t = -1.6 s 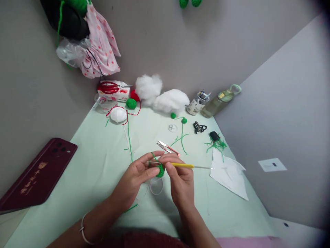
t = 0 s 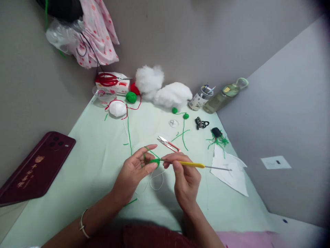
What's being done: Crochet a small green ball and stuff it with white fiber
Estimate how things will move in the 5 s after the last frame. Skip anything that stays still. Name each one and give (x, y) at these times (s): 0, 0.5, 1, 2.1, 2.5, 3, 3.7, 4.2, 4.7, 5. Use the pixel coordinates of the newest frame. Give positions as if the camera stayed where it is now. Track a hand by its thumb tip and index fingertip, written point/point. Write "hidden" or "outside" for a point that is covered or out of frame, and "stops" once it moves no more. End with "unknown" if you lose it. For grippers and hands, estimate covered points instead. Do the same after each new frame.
yellow-handled crochet hook: (193, 165) (169, 192) (185, 166) (188, 157) (193, 161) (192, 164) (186, 163) (188, 161) (183, 176) (181, 182)
left hand: (159, 161)/(157, 146) (158, 160)/(156, 144) (158, 160)/(159, 146) (158, 167)/(162, 151) (156, 165)/(159, 150) (154, 166)/(158, 151) (153, 163)/(157, 152) (154, 164)/(155, 150) (152, 162)/(155, 149) (153, 162)/(153, 147)
right hand: (174, 160)/(165, 161) (161, 169)/(152, 164) (165, 161)/(158, 160) (176, 156)/(170, 159) (178, 160)/(168, 163) (175, 161)/(165, 164) (169, 162)/(160, 165) (173, 159)/(165, 162) (164, 168)/(156, 170) (162, 168)/(154, 170)

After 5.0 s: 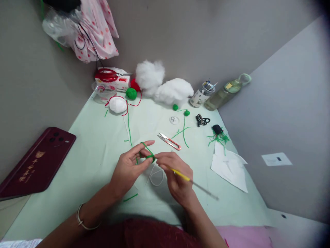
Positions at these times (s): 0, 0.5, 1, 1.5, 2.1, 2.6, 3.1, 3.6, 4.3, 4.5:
yellow-handled crochet hook: (182, 176) (169, 195) (200, 177) (197, 183) (193, 171) (193, 161) (198, 177) (171, 205) (197, 167) (187, 172)
small green crochet piece: (151, 158) (156, 159) (153, 169) (160, 174) (163, 173) (156, 175) (153, 171) (158, 168) (152, 168) (155, 172)
left hand: (153, 157)/(154, 143) (158, 158)/(160, 143) (154, 167)/(155, 144) (164, 173)/(164, 150) (162, 170)/(167, 154) (156, 173)/(163, 154) (152, 170)/(159, 152) (160, 169)/(159, 146) (153, 164)/(158, 148) (158, 167)/(161, 152)
right hand: (163, 163)/(155, 165) (162, 168)/(152, 163) (179, 170)/(173, 171) (171, 171)/(164, 172) (173, 165)/(167, 165) (179, 162)/(170, 166) (176, 171)/(166, 172) (162, 175)/(153, 172) (180, 163)/(172, 166) (168, 164)/(161, 164)

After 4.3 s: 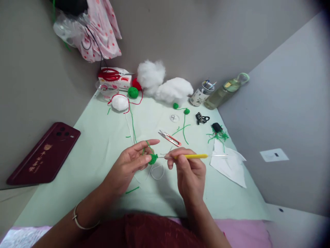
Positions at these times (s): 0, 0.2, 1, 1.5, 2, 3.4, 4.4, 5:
yellow-handled crochet hook: (195, 156) (186, 161) (190, 153) (190, 151) (188, 182) (185, 171) (191, 153) (195, 173)
small green crochet piece: (153, 158) (156, 161) (161, 163) (155, 164) (153, 160) (158, 161) (157, 167) (153, 165)
left hand: (154, 154)/(158, 141) (158, 157)/(162, 144) (160, 163)/(166, 149) (154, 167)/(162, 148) (156, 162)/(161, 150) (161, 161)/(160, 141) (159, 167)/(162, 150) (154, 166)/(161, 152)
right hand: (179, 154)/(172, 156) (168, 155)/(161, 154) (175, 152)/(168, 152) (177, 154)/(168, 157) (167, 169)/(158, 167) (164, 161)/(158, 157) (179, 155)/(169, 159) (173, 169)/(164, 168)

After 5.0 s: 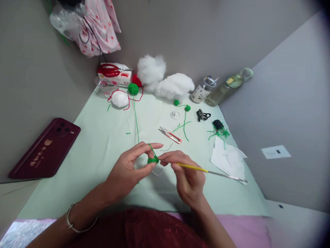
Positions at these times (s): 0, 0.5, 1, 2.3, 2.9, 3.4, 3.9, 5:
yellow-handled crochet hook: (195, 168) (189, 147) (196, 171) (182, 185) (172, 190) (194, 162) (181, 182) (188, 150)
left hand: (154, 161)/(161, 148) (156, 161)/(159, 144) (155, 160)/(157, 143) (150, 158)/(157, 142) (158, 155)/(156, 137) (155, 161)/(159, 141) (160, 153)/(164, 144) (159, 162)/(162, 145)
right hand: (173, 164)/(164, 163) (180, 148)/(172, 153) (173, 164)/(162, 164) (162, 166)/(153, 165) (162, 165)/(152, 158) (176, 159)/(169, 159) (167, 162)/(159, 158) (175, 151)/(168, 154)

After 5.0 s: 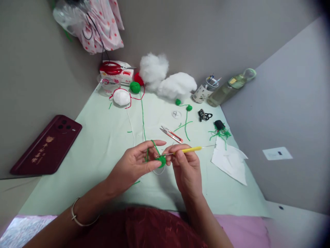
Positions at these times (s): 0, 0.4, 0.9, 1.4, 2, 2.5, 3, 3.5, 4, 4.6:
yellow-handled crochet hook: (191, 149) (196, 152) (195, 190) (198, 153) (186, 198) (174, 197) (198, 169) (199, 159) (202, 169) (195, 150)
small green crochet piece: (161, 162) (158, 161) (155, 158) (157, 161) (155, 158) (157, 153) (154, 160) (157, 162) (156, 158) (159, 162)
left hand: (162, 161)/(164, 144) (159, 161)/(162, 142) (156, 160)/(160, 140) (159, 162)/(162, 142) (158, 159)/(160, 140) (160, 154)/(158, 134) (159, 156)/(161, 138) (159, 163)/(160, 140) (160, 151)/(166, 144) (160, 162)/(163, 143)
right hand: (178, 150)/(171, 153) (179, 154)/(172, 157) (171, 169)/(161, 169) (182, 154)/(175, 157) (166, 169)/(156, 169) (163, 166)/(153, 163) (174, 160)/(168, 160) (178, 158)/(172, 159) (176, 158)/(171, 154) (180, 151)/(172, 153)

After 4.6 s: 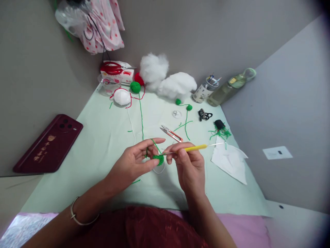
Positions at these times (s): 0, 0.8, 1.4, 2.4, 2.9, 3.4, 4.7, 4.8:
yellow-handled crochet hook: (194, 148) (180, 195) (195, 157) (202, 153) (251, 127) hidden (187, 133) (187, 133)
small green crochet piece: (159, 160) (155, 155) (160, 160) (162, 174) (145, 183) (138, 149) (158, 138) (158, 141)
left hand: (160, 160)/(163, 141) (156, 157)/(161, 138) (161, 159)/(163, 140) (167, 174)/(160, 165) (151, 181)/(149, 179) (139, 145)/(137, 145) (150, 138)/(152, 137) (152, 141)/(155, 142)
right hand: (179, 149)/(172, 151) (164, 165)/(154, 163) (176, 154)/(170, 155) (184, 141)/(178, 140) (237, 120)/(230, 121) unknown

